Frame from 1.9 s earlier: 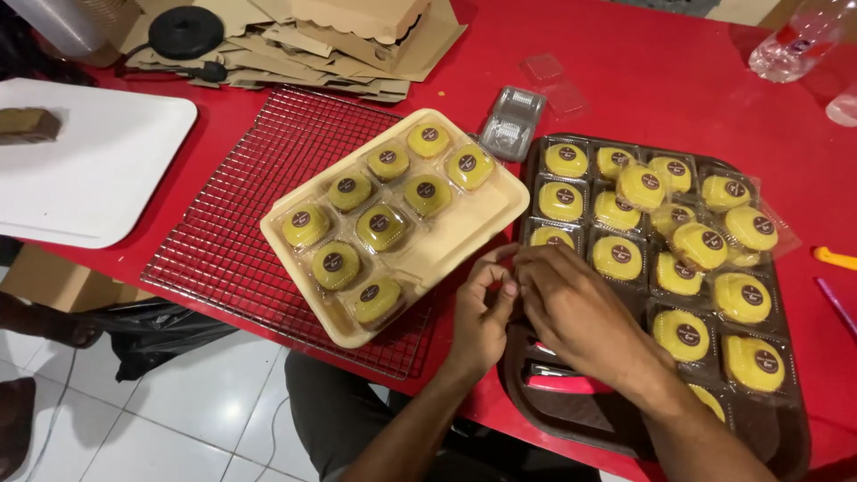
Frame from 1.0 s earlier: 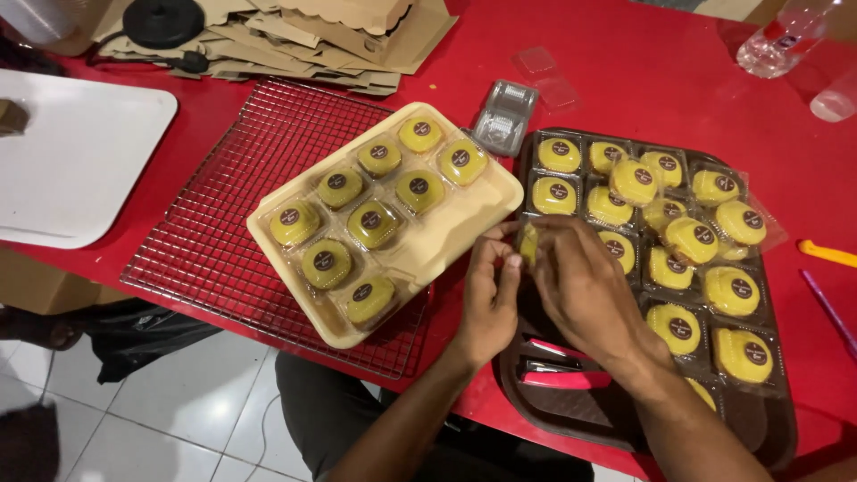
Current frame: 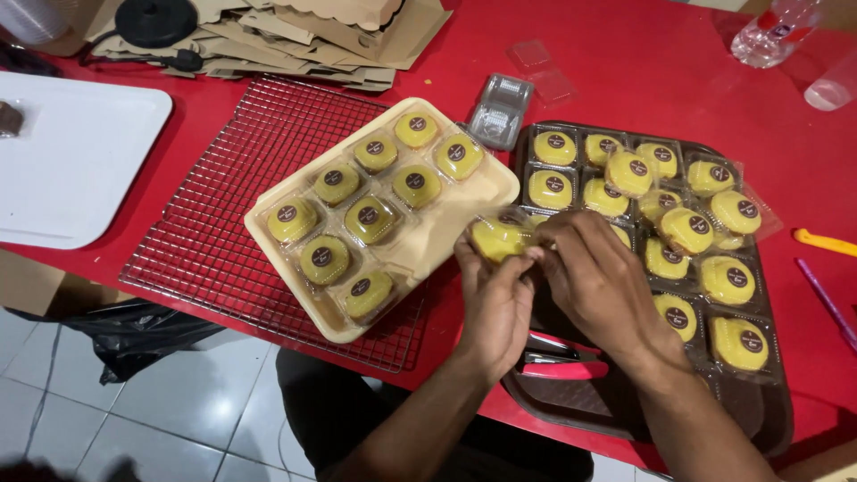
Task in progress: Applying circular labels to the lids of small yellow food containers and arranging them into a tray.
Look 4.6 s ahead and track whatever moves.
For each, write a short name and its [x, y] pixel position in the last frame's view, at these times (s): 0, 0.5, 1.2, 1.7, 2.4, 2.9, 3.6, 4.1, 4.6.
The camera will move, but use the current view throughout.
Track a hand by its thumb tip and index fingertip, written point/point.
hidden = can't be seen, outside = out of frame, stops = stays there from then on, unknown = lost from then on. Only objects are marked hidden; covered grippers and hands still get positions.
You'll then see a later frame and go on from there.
clear plastic clamshell container with yellow cake: [499, 238] [510, 240] [525, 253] [515, 272] [568, 283] [571, 300] [575, 303] [569, 298] [578, 298]
left hand: [535, 257]/[484, 225] [542, 276]/[491, 222] [547, 277]/[515, 243] [529, 304]/[507, 246] [585, 312]/[542, 252] [567, 282]/[572, 295] [562, 293]/[566, 295] [556, 290]/[560, 287] [558, 287]/[561, 282]
right hand: [538, 245]/[541, 246] [557, 235]/[550, 239] [574, 239]/[566, 231] [558, 238]/[564, 196] [619, 243]/[609, 228] [601, 289]/[596, 290] [581, 296]/[566, 288] [579, 304]/[584, 296] [580, 292]/[584, 284]

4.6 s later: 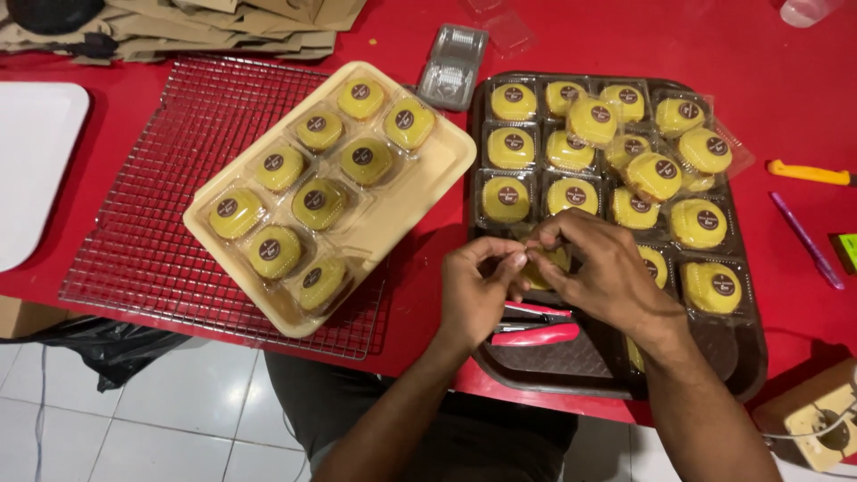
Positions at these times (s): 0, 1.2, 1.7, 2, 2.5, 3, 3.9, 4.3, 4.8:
left hand: [521, 256]/[524, 250] [522, 243]/[527, 245] [537, 248]/[545, 245] [536, 242]/[541, 235] [535, 240]/[545, 236] [532, 245]/[548, 238] [538, 241]/[549, 237] [525, 235]/[523, 226] [538, 221]/[540, 216]
right hand: [542, 260]/[544, 251] [545, 258]/[550, 238] [556, 265]/[565, 231] [556, 251]/[572, 216] [552, 251]/[577, 217] [553, 252]/[574, 212] [557, 255]/[573, 217] [552, 231]/[543, 226] [555, 225]/[551, 225]

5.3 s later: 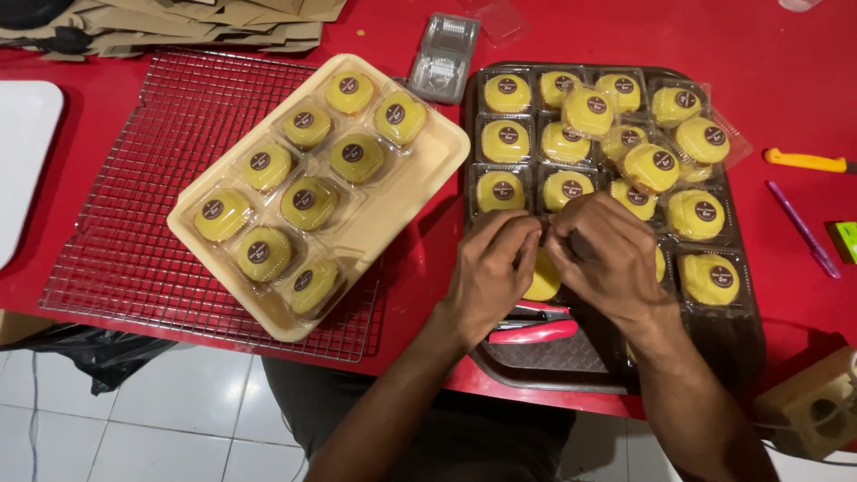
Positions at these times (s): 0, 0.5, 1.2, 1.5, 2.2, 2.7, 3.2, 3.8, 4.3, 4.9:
left hand: [536, 229]/[541, 229] [528, 223]/[540, 217] [546, 231]/[536, 226] [556, 230]/[537, 229] [545, 231]/[537, 229] [540, 228]/[534, 229] [541, 237]/[536, 234] [534, 217]/[538, 214] [542, 220]/[545, 220] [541, 236]/[536, 232]
right hand: [555, 227]/[563, 241] [558, 234]/[571, 259] [554, 231]/[573, 249] [553, 230]/[579, 244] [553, 224]/[578, 238] [557, 233]/[575, 233] [555, 237]/[571, 236] [556, 229]/[578, 249] [560, 226]/[589, 252] [559, 225]/[589, 253]

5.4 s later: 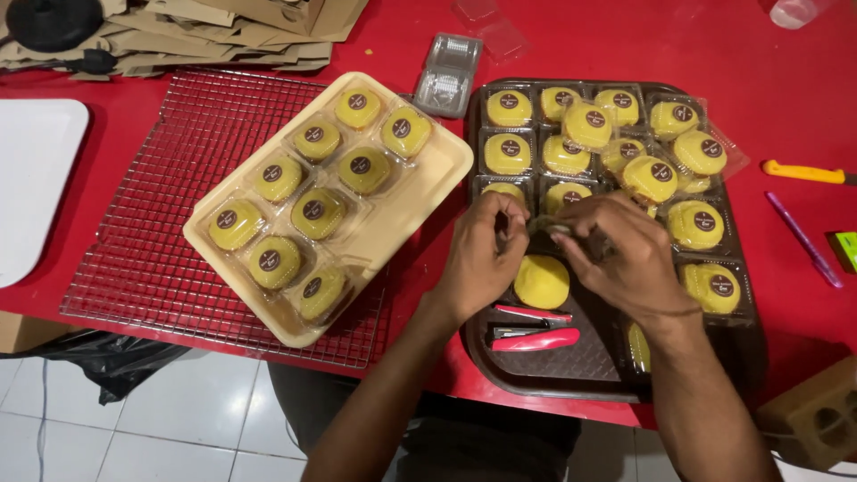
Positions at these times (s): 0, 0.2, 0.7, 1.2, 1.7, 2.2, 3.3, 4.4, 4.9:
clear plastic clamshell container with yellow cake: [541, 280] [540, 279] [538, 282] [533, 285] [538, 279] [542, 255] [491, 266] [439, 304] [420, 327]
left hand: [515, 222]/[517, 222] [507, 227]/[507, 229] [477, 274]/[472, 274] [434, 305]/[429, 298] [497, 288]/[492, 282] [528, 270]/[511, 262] [503, 284]/[484, 245] [428, 299]/[428, 268] [389, 317]/[395, 285]
right hand: [559, 231]/[580, 241] [568, 249]/[584, 199] [543, 293]/[527, 263] [525, 288]/[516, 268] [538, 287]/[546, 242] [533, 274]/[548, 223] [554, 268]/[553, 238] [494, 287]/[482, 280] [466, 281]/[457, 289]

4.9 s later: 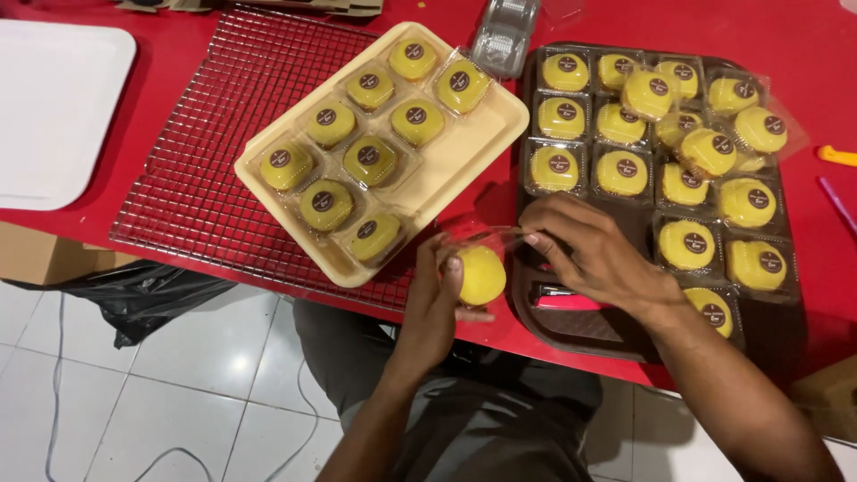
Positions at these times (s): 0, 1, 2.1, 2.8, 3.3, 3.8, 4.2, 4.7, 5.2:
clear plastic clamshell container with yellow cake: [477, 273] [486, 289] [479, 289] [476, 288] [474, 290] [470, 294] [474, 278] [482, 287] [472, 281]
left hand: [452, 258]/[447, 235] [524, 220]/[519, 216] [509, 207]/[521, 220] [509, 208]/[527, 216] [510, 209]/[520, 219] [497, 207]/[512, 212] [485, 200]/[506, 194] [495, 283]/[505, 277] [472, 315]/[478, 311]
right hand: [528, 231]/[518, 238] [535, 225]/[527, 224] [531, 231]/[528, 212] [531, 228]/[526, 205] [533, 222]/[530, 200] [568, 213]/[526, 187] [526, 181]/[524, 173] [503, 257]/[504, 245] [482, 310]/[471, 252]

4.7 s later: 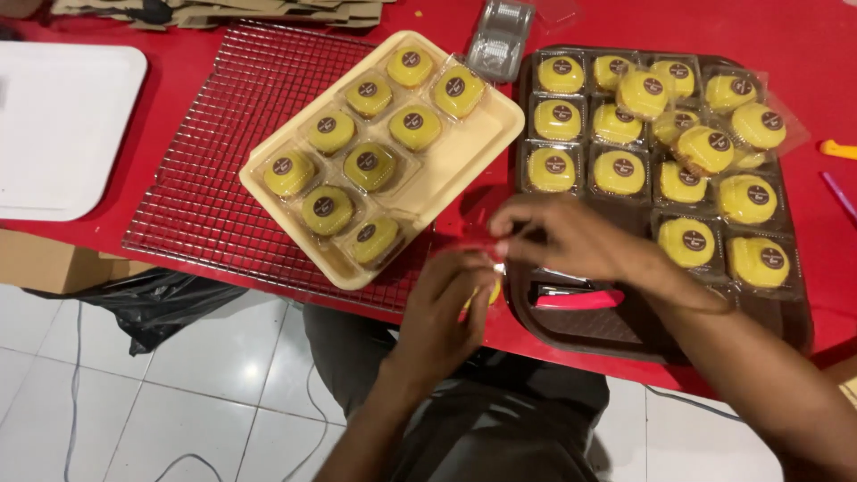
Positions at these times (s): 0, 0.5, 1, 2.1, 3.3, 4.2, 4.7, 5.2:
clear plastic clamshell container with yellow cake: [479, 285] [470, 280] [472, 279] [504, 265] [511, 276] [527, 278] [523, 275] [516, 277]
left hand: [491, 281]/[501, 274] [470, 312]/[476, 309] [464, 308]/[439, 271] [529, 283]/[502, 245] [550, 317]/[526, 246] [569, 291]/[556, 258] [565, 279]/[551, 262] [556, 267]/[556, 253]
right hand: [500, 255]/[501, 243] [481, 308]/[470, 251] [480, 287]/[469, 251] [553, 305]/[561, 278] [563, 285]/[556, 262] [573, 276]/[571, 227] [570, 273]/[567, 250] [563, 267]/[571, 252]

